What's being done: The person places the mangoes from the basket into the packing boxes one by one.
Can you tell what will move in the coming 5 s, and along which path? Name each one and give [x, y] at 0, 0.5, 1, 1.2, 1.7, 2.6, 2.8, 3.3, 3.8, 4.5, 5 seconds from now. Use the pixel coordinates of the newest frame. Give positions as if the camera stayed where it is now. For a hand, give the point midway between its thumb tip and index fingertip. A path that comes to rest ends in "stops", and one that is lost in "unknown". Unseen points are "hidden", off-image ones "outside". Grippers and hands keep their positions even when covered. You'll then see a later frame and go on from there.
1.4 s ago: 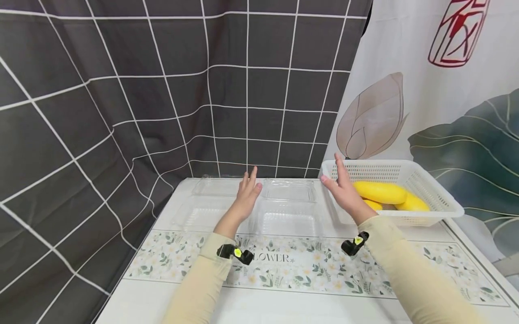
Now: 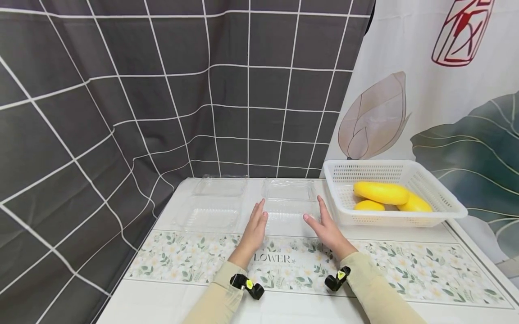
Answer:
large yellow mango: [382, 193] [382, 193] [382, 193] [382, 193] [382, 193] [375, 200] [374, 201] [373, 197] [362, 183] [316, 186] [301, 202]
right hand: [317, 205] [316, 202] [316, 185] [329, 168] [361, 155] unknown

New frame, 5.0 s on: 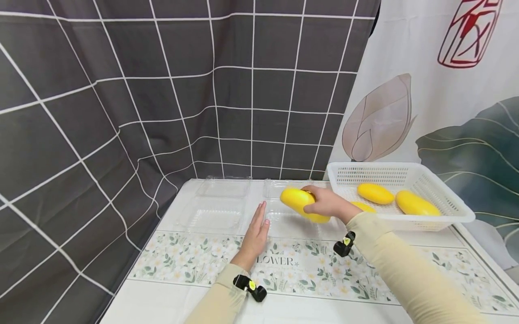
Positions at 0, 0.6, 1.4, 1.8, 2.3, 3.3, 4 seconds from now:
large yellow mango: [304, 204] [298, 219] stops
right hand: [307, 200] [300, 214] [301, 208] [304, 209] [304, 209] [308, 192] [353, 184]

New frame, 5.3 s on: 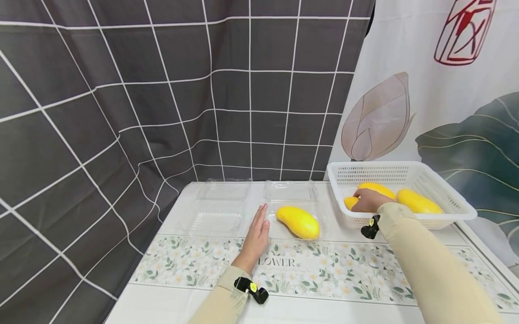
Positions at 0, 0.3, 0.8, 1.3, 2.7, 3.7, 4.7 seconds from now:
small yellow mango: [354, 203] [357, 198] [353, 187] [324, 184] [279, 222] [277, 226] [281, 228]
right hand: [358, 206] [357, 196] [352, 178] [323, 176] [277, 218] [275, 224] [322, 198]

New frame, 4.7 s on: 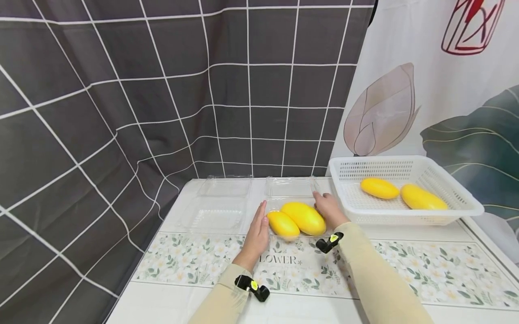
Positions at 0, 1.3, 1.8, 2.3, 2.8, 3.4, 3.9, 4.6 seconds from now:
right hand: [324, 195] [329, 190] [330, 192] [331, 195] [332, 197] [332, 201] [331, 204] [335, 211]

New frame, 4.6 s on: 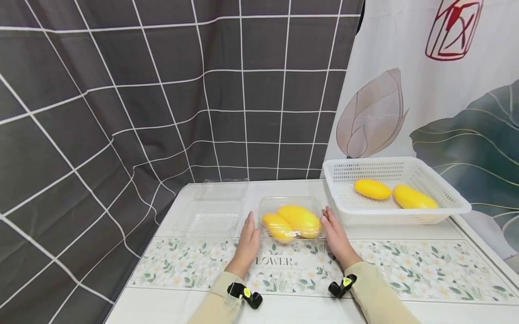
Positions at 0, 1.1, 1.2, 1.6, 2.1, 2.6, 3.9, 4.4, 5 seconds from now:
large yellow mango: [300, 221] [299, 211] [299, 208] [300, 203] stops
small yellow mango: [278, 228] [278, 219] [278, 216] [279, 209] stops
clear plastic clamshell box: [291, 221] [290, 211] [290, 208] [291, 202] stops
left hand: [257, 220] [261, 215] [262, 212] [264, 205] [267, 217] [275, 218] [175, 210] [173, 214] [178, 215]
right hand: [329, 211] [330, 215] [329, 213] [326, 207] [329, 209] [319, 216] [381, 165] [404, 159] [408, 154]

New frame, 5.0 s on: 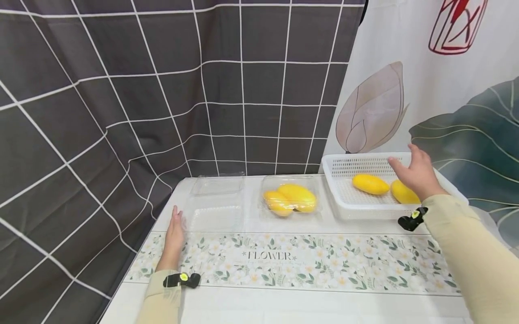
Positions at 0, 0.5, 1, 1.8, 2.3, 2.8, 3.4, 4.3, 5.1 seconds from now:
small yellow mango: [371, 184] [371, 184] [371, 184] [362, 187] [362, 200] [356, 196] [356, 184] [322, 163] [246, 183]
right hand: [407, 150] [391, 152] [378, 160] [363, 175] [360, 196] [357, 196] [356, 187] [323, 161] [246, 181]

